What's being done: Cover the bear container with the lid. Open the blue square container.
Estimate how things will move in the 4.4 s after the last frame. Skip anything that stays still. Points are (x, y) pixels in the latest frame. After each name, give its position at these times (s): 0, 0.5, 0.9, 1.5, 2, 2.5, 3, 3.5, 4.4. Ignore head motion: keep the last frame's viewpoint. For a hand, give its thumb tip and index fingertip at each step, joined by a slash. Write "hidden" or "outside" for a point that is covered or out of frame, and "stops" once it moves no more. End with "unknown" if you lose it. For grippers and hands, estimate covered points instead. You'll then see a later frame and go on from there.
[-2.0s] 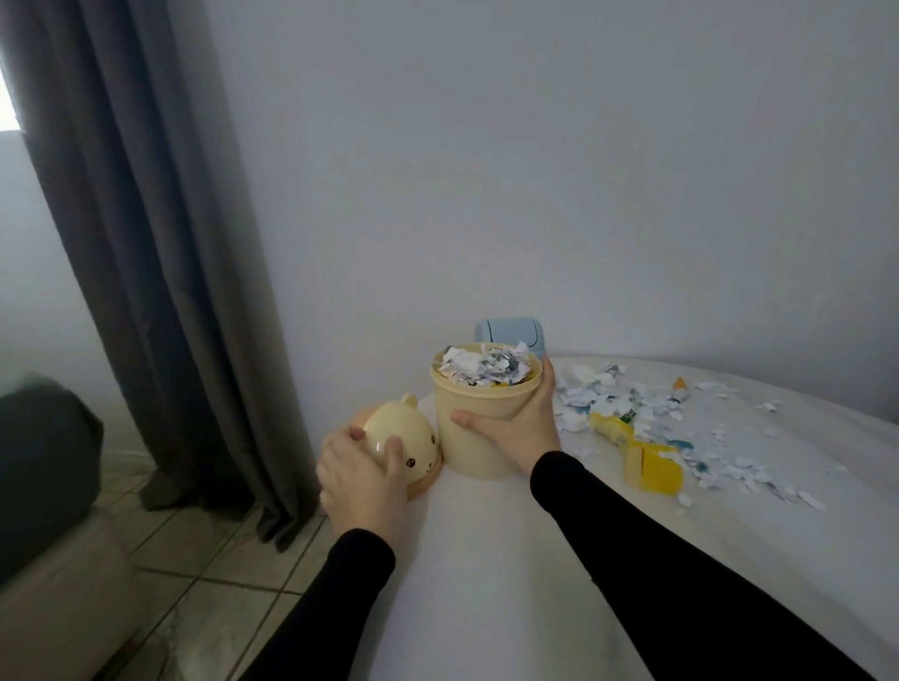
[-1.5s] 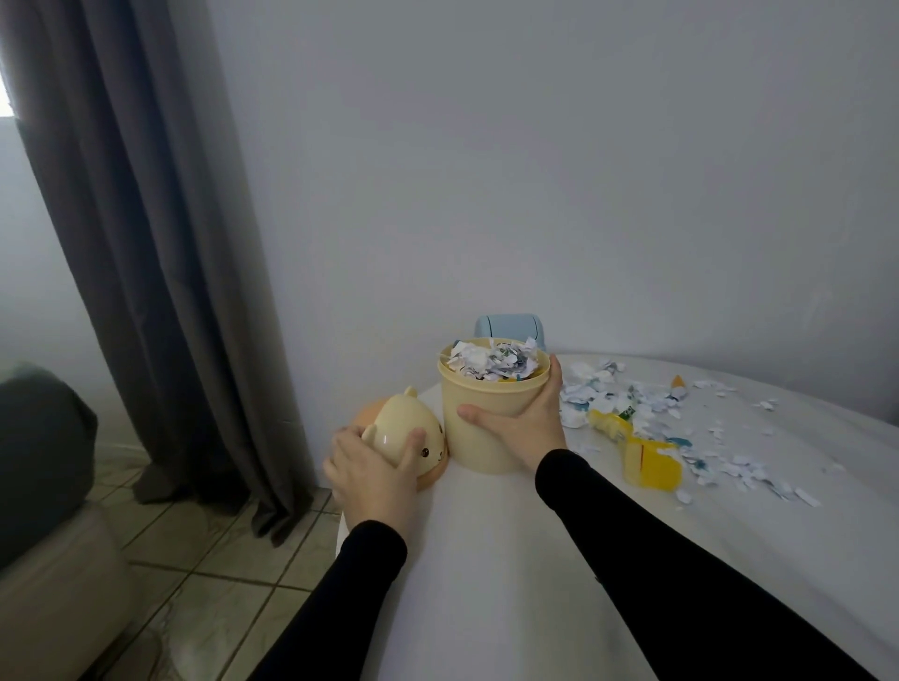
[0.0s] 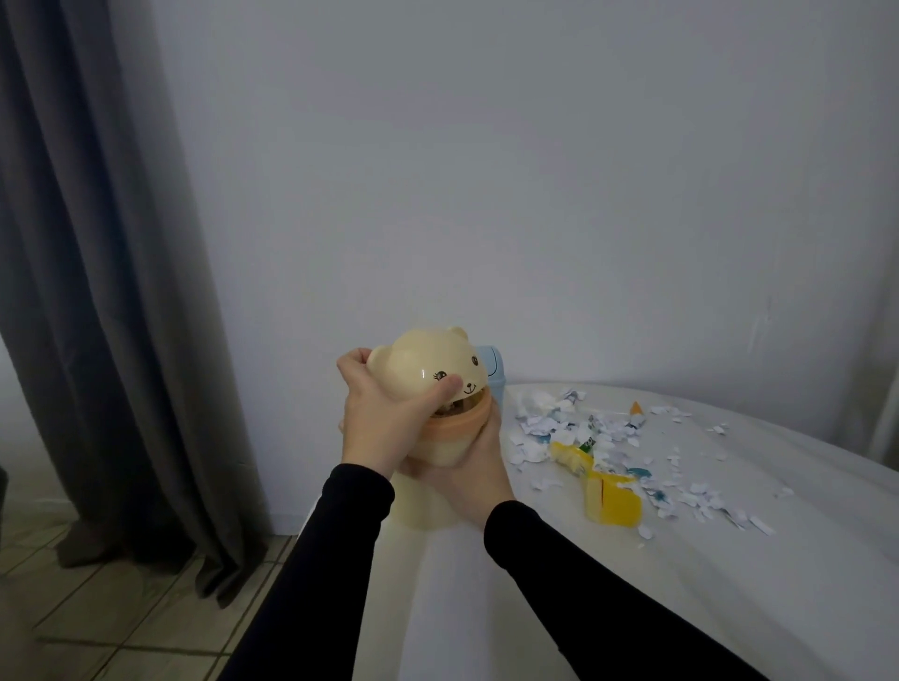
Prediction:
cream bear-head lid: (430, 374) (429, 375) (426, 373) (421, 372) (419, 369) (403, 371) stops
cream round container body: (441, 449) (440, 444) (433, 448) (426, 444) (432, 454) (418, 441) stops
blue square container: (496, 392) (496, 392) (496, 392) (496, 392) (496, 392) (496, 392) (496, 392) (502, 404) (548, 561)
blue swing lid: (487, 362) (487, 362) (487, 362) (487, 362) (487, 362) (487, 362) hidden hidden (524, 469)
left hand: (462, 380)/(383, 356) (457, 394)/(398, 334) (478, 408)/(393, 333) (465, 407)/(394, 337) (461, 398)/(386, 323) (538, 418)/(526, 378) (493, 347)/(479, 322) (509, 356)/(479, 344) (560, 548)/(512, 410)
right hand: (389, 465)/(470, 386) (386, 463)/(468, 381) (391, 463)/(457, 389) (376, 455)/(469, 378) (422, 462)/(483, 398) (524, 438)/(521, 411) (488, 398)/(517, 359) (492, 392)/(493, 374) (539, 551)/(554, 471)

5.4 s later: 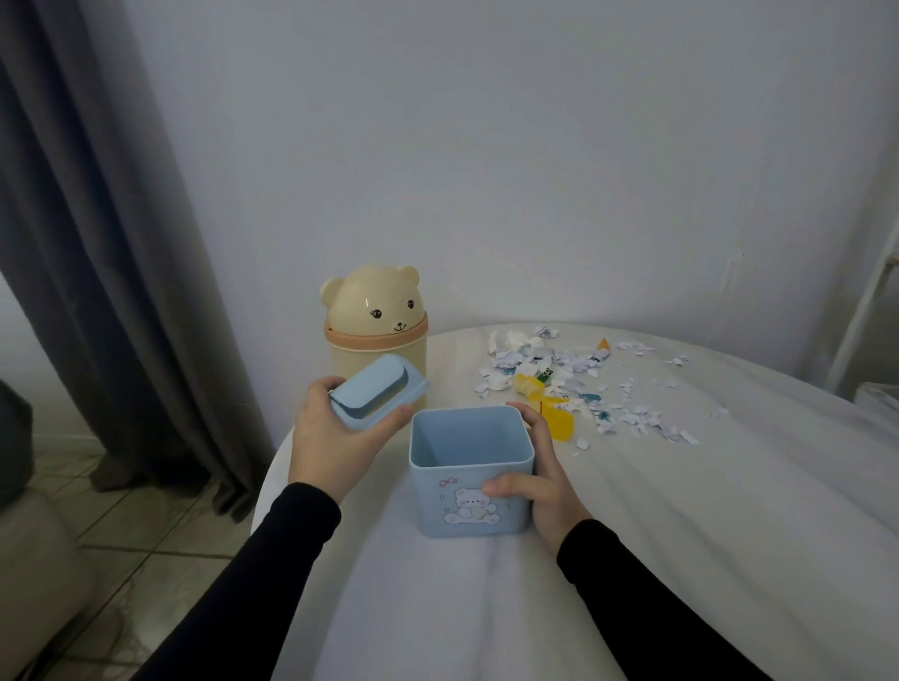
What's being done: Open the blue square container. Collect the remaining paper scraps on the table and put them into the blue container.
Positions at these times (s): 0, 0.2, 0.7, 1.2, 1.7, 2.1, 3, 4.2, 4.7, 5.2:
blue square container: (472, 477) (474, 479) (472, 479) (448, 470) stops
blue swing lid: (377, 390) (368, 414) (384, 432) (346, 440) stops
pile of torn paper scraps: (569, 379) (569, 379) (569, 379) (569, 379) (569, 379) (554, 380) (525, 383) (564, 422) (558, 436) (564, 437)
yellow wrapper: (555, 417) (555, 417) (555, 417) (555, 417) (555, 417) (559, 388) hidden (590, 410) stops
left hand: (412, 411)/(353, 379) (400, 436)/(343, 398) (387, 461)/(351, 402) (595, 416)/(608, 364) (557, 401)/(498, 384) (560, 403)/(526, 403) (638, 341)/(621, 324) (560, 318)/(535, 311) (566, 331)/(551, 321) (588, 331)/(585, 335)
right hand: (485, 496)/(494, 412) (495, 499)/(494, 417) (502, 500)/(492, 417) (577, 462)/(584, 389) (608, 407)/(636, 384) (587, 409)/(594, 385) (659, 356)/(678, 343) (630, 345)/(638, 330) (604, 341)/(609, 344) (610, 350)/(598, 354)

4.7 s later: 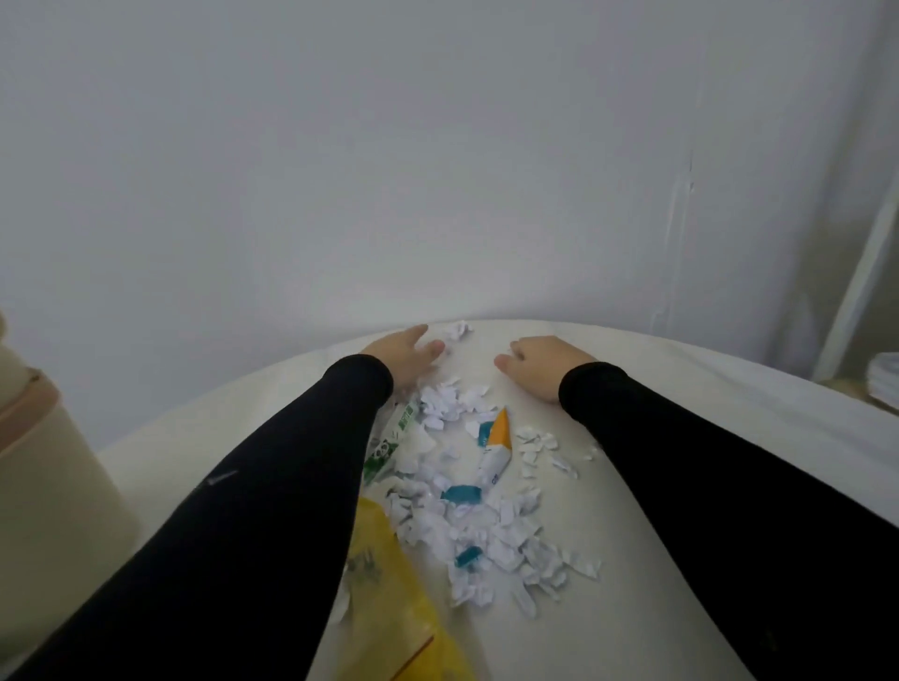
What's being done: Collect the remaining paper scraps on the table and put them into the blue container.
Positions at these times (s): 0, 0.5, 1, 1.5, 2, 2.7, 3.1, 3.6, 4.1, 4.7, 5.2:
pile of torn paper scraps: (464, 491) (466, 509) (462, 519) (461, 520) (469, 516) (473, 569) (468, 554) (475, 550) (488, 593) (476, 582) (485, 615)
left hand: (440, 342)/(424, 324) (463, 345)/(464, 349) (469, 346)/(457, 322) (427, 352)/(428, 368) (456, 355)/(456, 359) (481, 435)/(492, 418) (373, 405)/(327, 396) (443, 400)/(420, 386) (463, 443)/(469, 463) (363, 431)/(331, 423) (406, 479)/(426, 493)
right hand: (499, 352)/(512, 351) (503, 373)/(486, 381) (479, 359)/(491, 324) (475, 365)/(484, 368) (484, 372)/(486, 381) (526, 455)/(506, 426) (574, 432)/(594, 396) (487, 418)/(494, 390) (475, 439)/(469, 436) (429, 452)/(436, 414) (469, 466)/(452, 447)

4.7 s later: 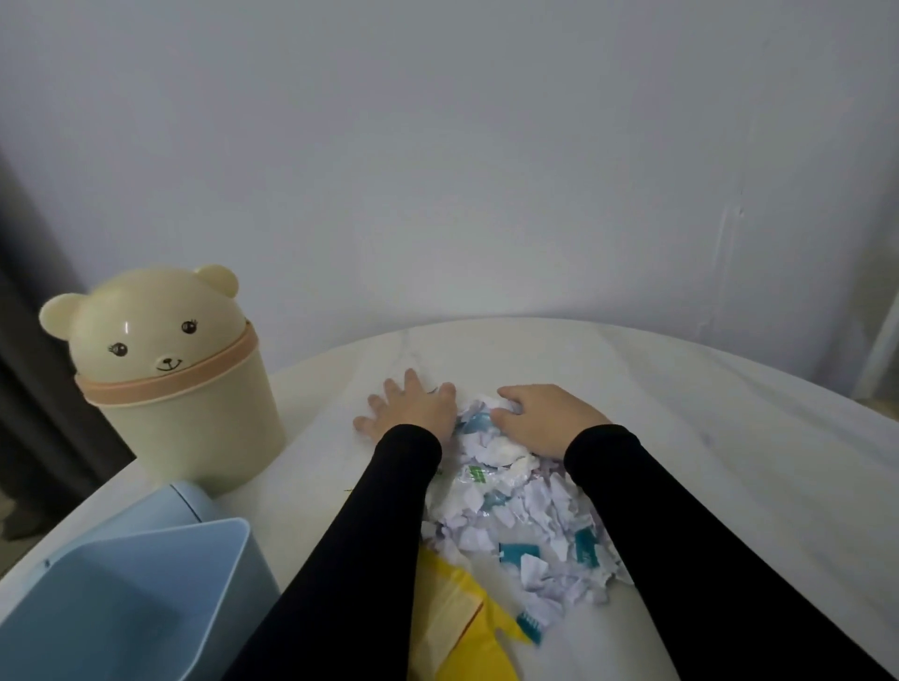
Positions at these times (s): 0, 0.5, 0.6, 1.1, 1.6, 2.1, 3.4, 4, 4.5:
pile of torn paper scraps: (517, 506) (523, 522) (529, 528) (506, 558) (498, 552) (512, 539) (514, 572) (521, 550) (521, 603)
yellow wrapper: (459, 625) (459, 625) (459, 625) (490, 649) (492, 588) (491, 567) (449, 531) (483, 577) (455, 548)
bunch of paper scraps and clear plastic wrapper: hidden hidden hidden hidden hidden hidden (570, 508) (570, 506) (599, 487)
left hand: (440, 388)/(414, 383) (473, 420)/(485, 435) (479, 429)/(490, 441) (534, 554)/(492, 461) (521, 579)/(486, 481) (533, 570)/(504, 486) (479, 540)/(460, 466) (517, 567)/(499, 525) (462, 523)/(452, 474)
right hand: (490, 406)/(496, 382) (521, 414)/(508, 404) (529, 427)/(517, 412) (544, 481)/(539, 476) (529, 512)/(528, 471) (516, 537)/(529, 481) (556, 560)/(560, 463) (549, 525)/(568, 511) (607, 486)/(598, 458)

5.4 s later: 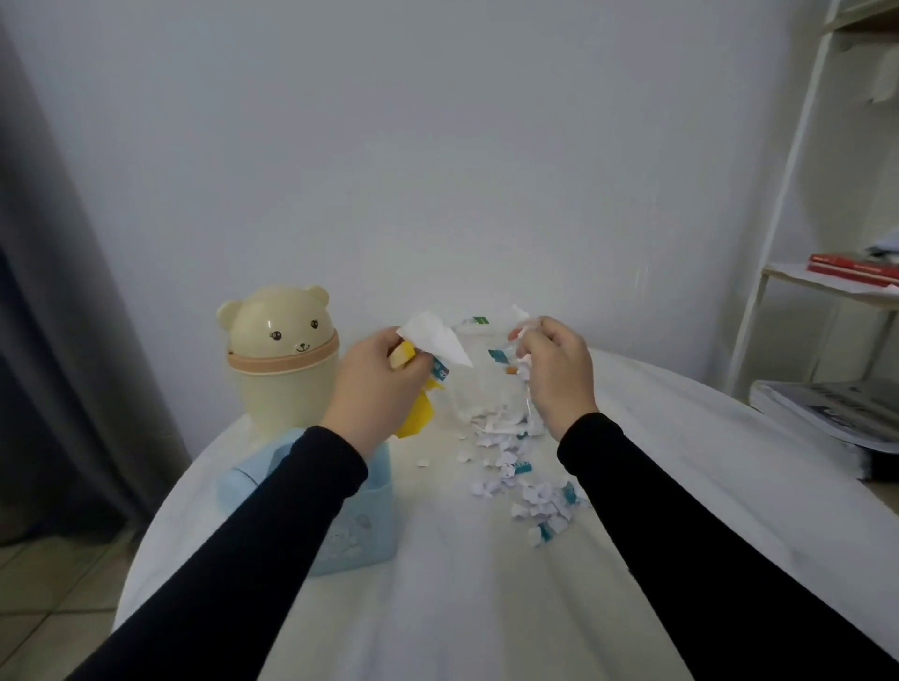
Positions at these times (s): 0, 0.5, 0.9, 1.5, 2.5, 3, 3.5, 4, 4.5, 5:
blue square container: (354, 520) (354, 520) (354, 520) (354, 520) (354, 520) (354, 520) (354, 520) (354, 520) (363, 495) (362, 491)
yellow wrapper: (412, 397) (278, 451) (292, 467) hidden (341, 450) (352, 464) (335, 452) (317, 439) stops
bunch of paper scraps and clear plastic wrapper: (517, 358) (351, 373) (345, 407) (354, 404) (381, 434) (383, 442) (378, 438) (361, 451) (371, 461) (371, 459)
left hand: (427, 345)/(431, 361) (305, 394)/(309, 401) (324, 421)/(330, 417) (352, 417)/(351, 420) (360, 434)/(370, 413) (363, 435)/(357, 452) (389, 440)/(374, 410) (362, 415)/(369, 393) (365, 445)/(367, 426) (362, 453)/(357, 442)
right hand: (525, 340)/(517, 351) (352, 365)/(346, 379) (344, 399)/(337, 408) (355, 412)/(356, 403) (359, 440)/(351, 426) (394, 420)/(345, 405) (380, 407)/(389, 365) (369, 436)/(371, 425) (369, 496)/(389, 398) (368, 491)/(394, 401)

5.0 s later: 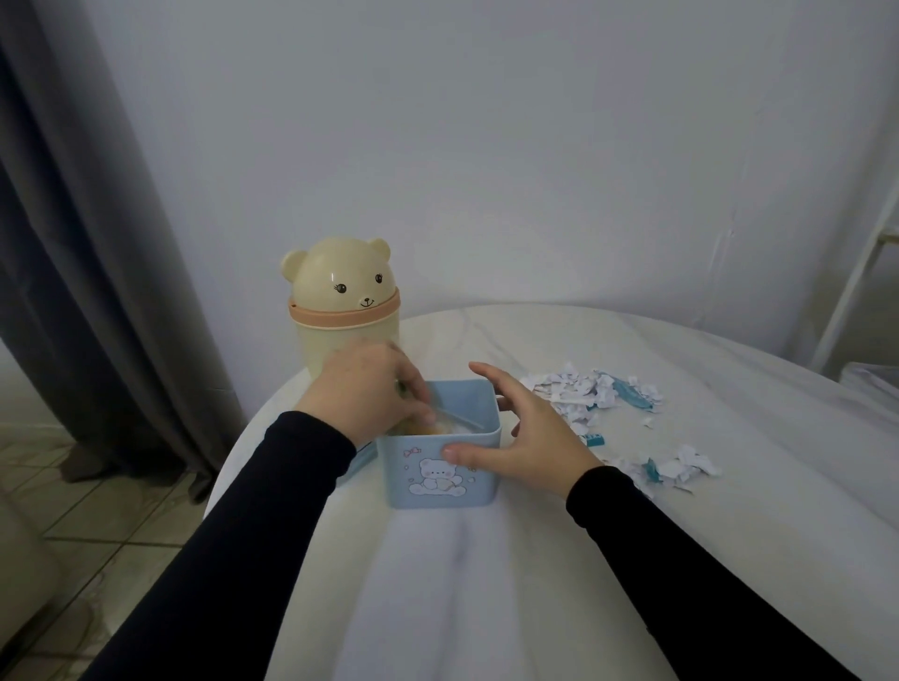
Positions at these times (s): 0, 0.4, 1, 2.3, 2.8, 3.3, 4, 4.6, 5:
blue square container: (441, 452) (430, 446) (417, 441) (413, 432) stops
pile of torn paper scraps: (607, 414) (607, 414) (607, 414) (621, 408) (624, 404) (624, 410) (641, 417) (646, 417) (640, 410)
bunch of paper scraps and clear plastic wrapper: (447, 420) (434, 412) hidden (404, 402) stops
left hand: (437, 413)/(431, 402) (424, 401)/(428, 402) (411, 397)/(424, 402) (570, 435)/(525, 420) (579, 386)/(549, 359) (598, 401)/(590, 388) (610, 448)/(578, 384) (626, 419)/(582, 376) (593, 421)/(587, 395)
right hand: (445, 452)/(468, 361) (433, 445)/(459, 362) (424, 443)/(449, 351) (591, 441)/(631, 403) (612, 398)/(638, 364) (595, 415)/(584, 381) (622, 411)/(630, 373) (604, 412)/(586, 410) (615, 412)/(616, 406)

